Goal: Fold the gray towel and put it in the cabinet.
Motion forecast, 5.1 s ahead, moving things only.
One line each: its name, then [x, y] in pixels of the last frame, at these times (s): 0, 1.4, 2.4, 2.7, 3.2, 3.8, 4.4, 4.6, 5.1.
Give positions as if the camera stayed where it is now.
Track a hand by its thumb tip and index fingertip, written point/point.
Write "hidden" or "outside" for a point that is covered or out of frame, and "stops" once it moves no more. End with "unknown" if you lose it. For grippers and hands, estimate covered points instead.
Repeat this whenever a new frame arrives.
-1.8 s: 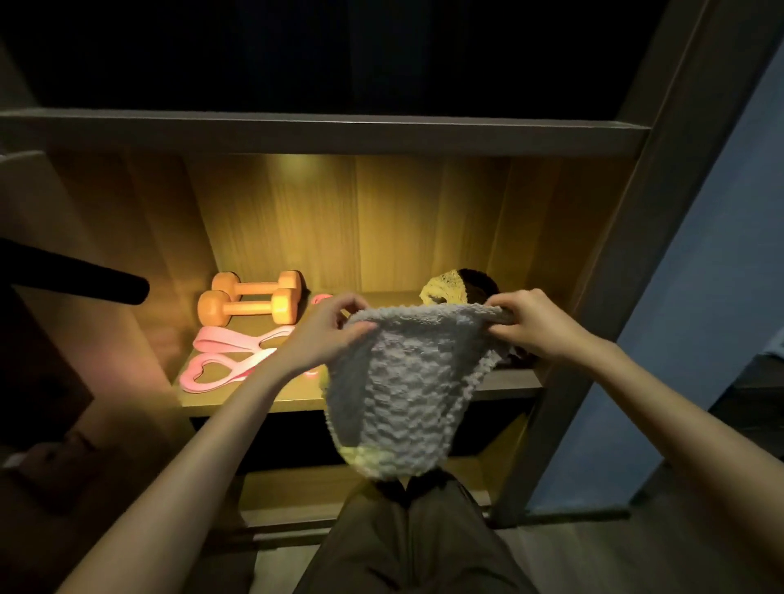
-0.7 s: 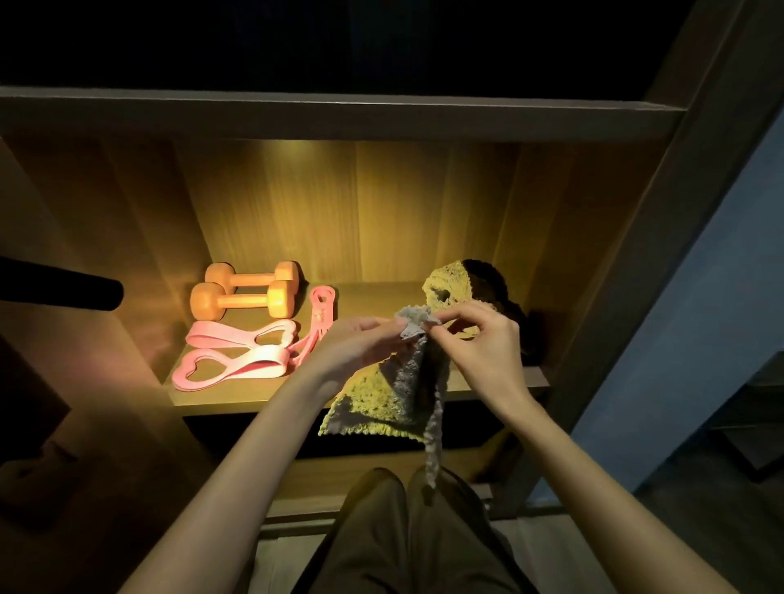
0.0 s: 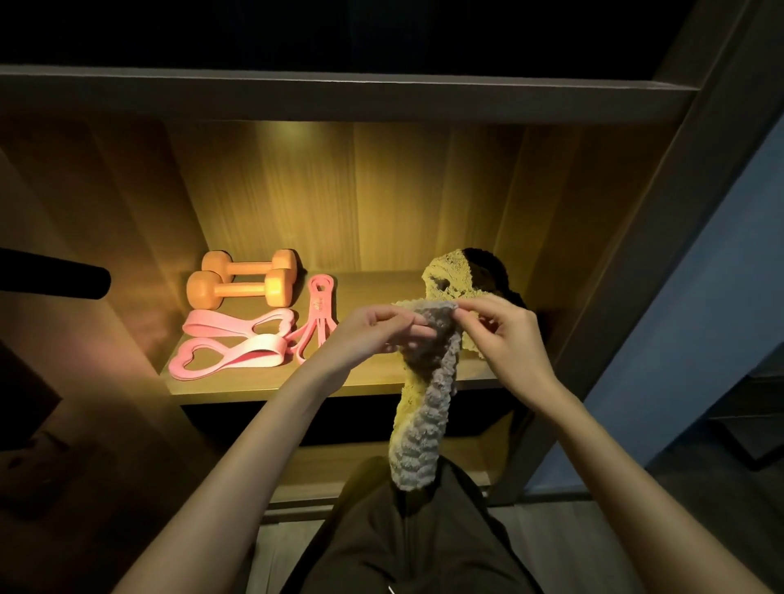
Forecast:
gray textured towel: [425, 389] [394, 301] [390, 348] stops
left hand: [418, 312]/[428, 318] [355, 247]/[360, 244] [354, 380]/[351, 379] [353, 368]/[351, 365] [367, 374]/[377, 370] [358, 383]/[362, 365] [360, 353]/[353, 370] [357, 354]/[346, 354] [359, 397]/[372, 361]
right hand: [457, 312]/[450, 296] [449, 244]/[445, 249] [432, 363]/[431, 367] [431, 358]/[430, 364] [441, 383]/[410, 367] [425, 374]/[410, 360] [418, 352]/[427, 343] [418, 351]/[421, 340] [422, 393]/[400, 359]

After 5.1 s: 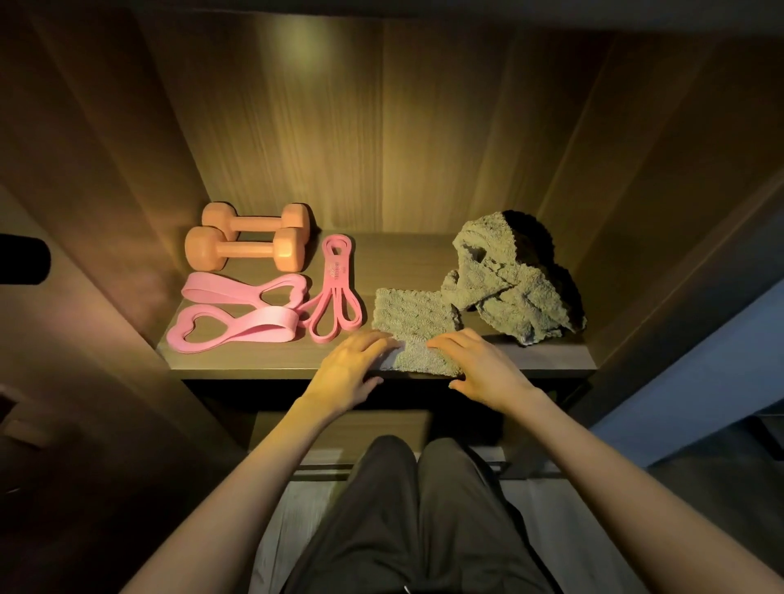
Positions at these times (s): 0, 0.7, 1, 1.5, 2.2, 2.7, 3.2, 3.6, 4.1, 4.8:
gray textured towel: [416, 331] [425, 347] [425, 348] [403, 340] [382, 262] [386, 235] [394, 235] stops
gray textured towel: [529, 312] [529, 312] [529, 312] [529, 312] [529, 312] [529, 312] [529, 312] [529, 312] [529, 312] [487, 337]
gray textured towel: [486, 254] [486, 254] [486, 254] [486, 254] [486, 254] [486, 254] [486, 254] [481, 254] [495, 259] [461, 275]
left hand: [378, 382]/[396, 343] [391, 328]/[373, 361] [393, 330]/[378, 333] [368, 331]/[374, 317] [359, 325]/[357, 301] [358, 325]/[356, 301] [357, 326]/[355, 304] [363, 326]/[363, 298] [484, 295]/[463, 247] [432, 314]/[422, 250]
right hand: [450, 382]/[428, 342] [459, 336]/[468, 341] [460, 339]/[455, 312] [433, 351]/[423, 341] [410, 271]/[397, 258] [403, 254]/[394, 236] [427, 268]/[418, 246] [476, 290]/[482, 270] [528, 228]/[535, 225] [515, 339]/[505, 309]

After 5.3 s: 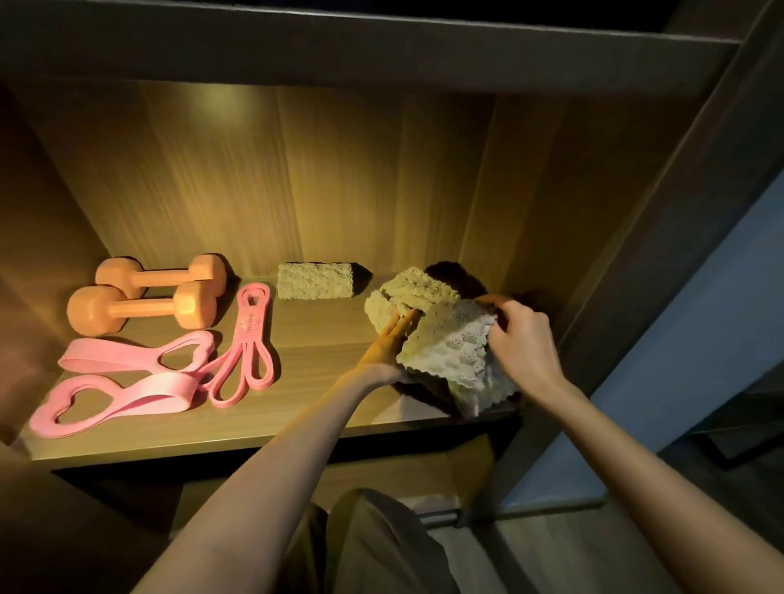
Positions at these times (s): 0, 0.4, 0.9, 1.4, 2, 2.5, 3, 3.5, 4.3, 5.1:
gray textured towel: [453, 349] [459, 336] [446, 334] [345, 405] [325, 355] [324, 404] [329, 420] [338, 425] [371, 370] [337, 370]
gray textured towel: [408, 300] [424, 292] [430, 325] stops
left hand: [402, 366]/[406, 316] [402, 332]/[408, 295] [438, 345]/[411, 256] [285, 304]/[300, 330] [132, 302]/[109, 297] [256, 330]/[271, 340] [287, 339]/[300, 336] [297, 356]/[309, 335] [279, 355]/[288, 358] [241, 306]/[235, 275]
right hand: [493, 317]/[482, 298] [496, 311]/[489, 313] [433, 269]/[433, 262] [382, 342]/[387, 341] [397, 291]/[398, 311] [301, 326]/[314, 331] [299, 341]/[300, 326] [300, 365]/[302, 334] [401, 300]/[390, 294] [399, 300]/[382, 275]

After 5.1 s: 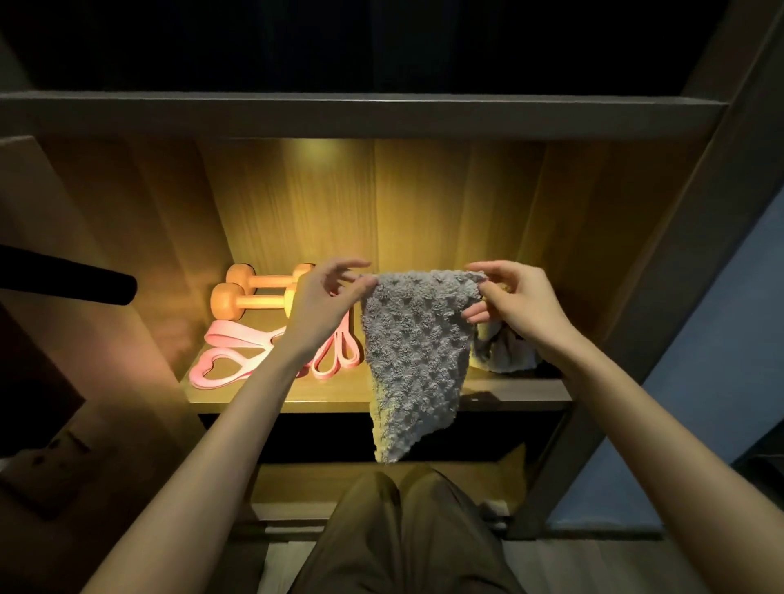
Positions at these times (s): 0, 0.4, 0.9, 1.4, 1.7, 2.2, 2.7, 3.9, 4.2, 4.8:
gray textured towel: [416, 353] [408, 257] [409, 350] [410, 345] [411, 345] [405, 345] [410, 355] [408, 366] [410, 367] [403, 357]
left hand: [378, 279]/[371, 260] [369, 233]/[365, 223] [379, 385]/[382, 368] [382, 366]/[379, 373] [379, 364]/[373, 366] [389, 396]/[403, 373] [382, 398]/[390, 386] [377, 409]/[390, 381] [385, 376]/[372, 378] [385, 359]/[367, 356]
right hand: [482, 284]/[468, 267] [464, 245]/[450, 230] [466, 378]/[456, 367] [461, 362]/[464, 347] [458, 365]/[456, 360] [445, 385]/[415, 365] [445, 402]/[430, 381] [450, 410]/[426, 380] [443, 379]/[453, 390] [429, 389]/[399, 359]

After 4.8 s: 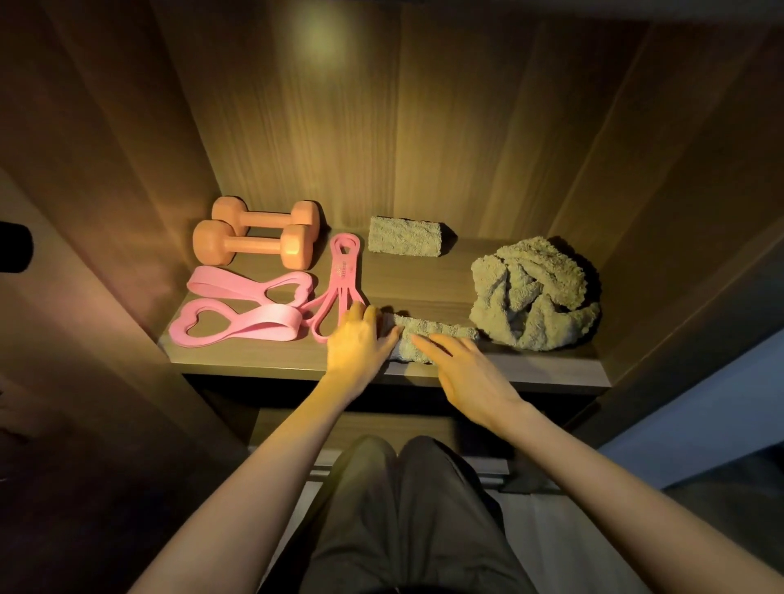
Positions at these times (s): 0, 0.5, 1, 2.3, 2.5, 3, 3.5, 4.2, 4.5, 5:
gray textured towel: [425, 339] [411, 302] [392, 259] [404, 262] stops
gray textured towel: [530, 294] [530, 294] [530, 294] [523, 287] [527, 274] [484, 330] [455, 319] [450, 365] [440, 386] [430, 354]
left hand: [398, 326]/[376, 320] [367, 329]/[365, 300] [365, 331]/[363, 302] [442, 315]/[428, 269] [508, 282]/[484, 233] [471, 290]/[476, 282] [413, 267]/[403, 249] [357, 304]/[358, 291] [362, 310]/[351, 285] [334, 277]/[331, 286]
right hand: [447, 365]/[414, 328] [455, 330]/[402, 297] [431, 286]/[391, 257] [526, 266]/[521, 261] [553, 235]/[552, 223] [568, 245]/[576, 233] [544, 245]/[561, 254] [522, 315]/[521, 317] [505, 356]/[547, 360] [520, 315]/[535, 306]

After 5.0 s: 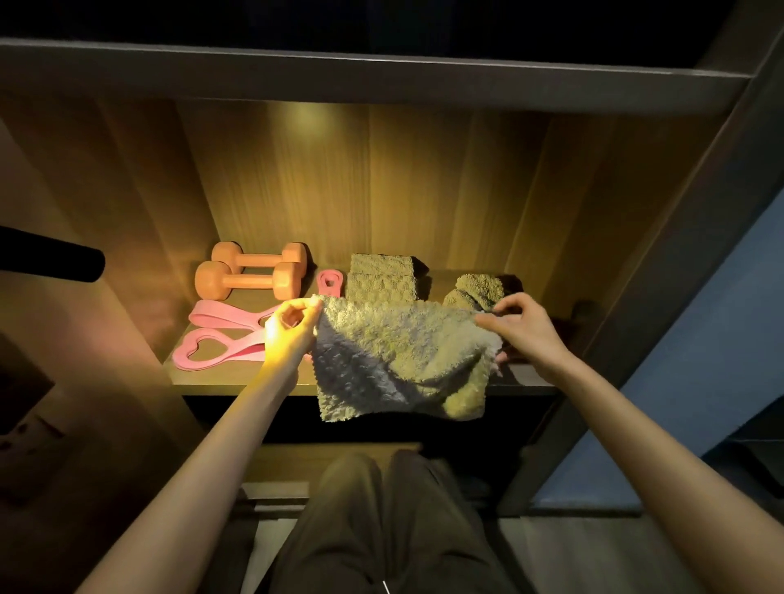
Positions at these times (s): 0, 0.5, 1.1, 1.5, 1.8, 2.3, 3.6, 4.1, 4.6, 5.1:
gray textured towel: [404, 358] [386, 367] [396, 374] [383, 351] [400, 330] [397, 388] [419, 373] [419, 374] [418, 376] [412, 361]
left hand: [321, 296]/[319, 303] [375, 297]/[369, 300] [399, 303]/[405, 297] [365, 282]/[371, 281] [332, 269]/[337, 269] [343, 282]/[345, 289] [388, 340]/[382, 339] [394, 336]/[385, 348] [388, 358]/[381, 337] [379, 330]/[374, 317]
right hand: [473, 319]/[488, 313] [408, 318]/[402, 312] [394, 307]/[409, 303] [423, 335]/[420, 320] [426, 296]/[432, 277] [441, 303]/[441, 286] [457, 347]/[450, 341] [445, 344]/[451, 345] [440, 355]/[445, 330] [437, 331]/[444, 313]

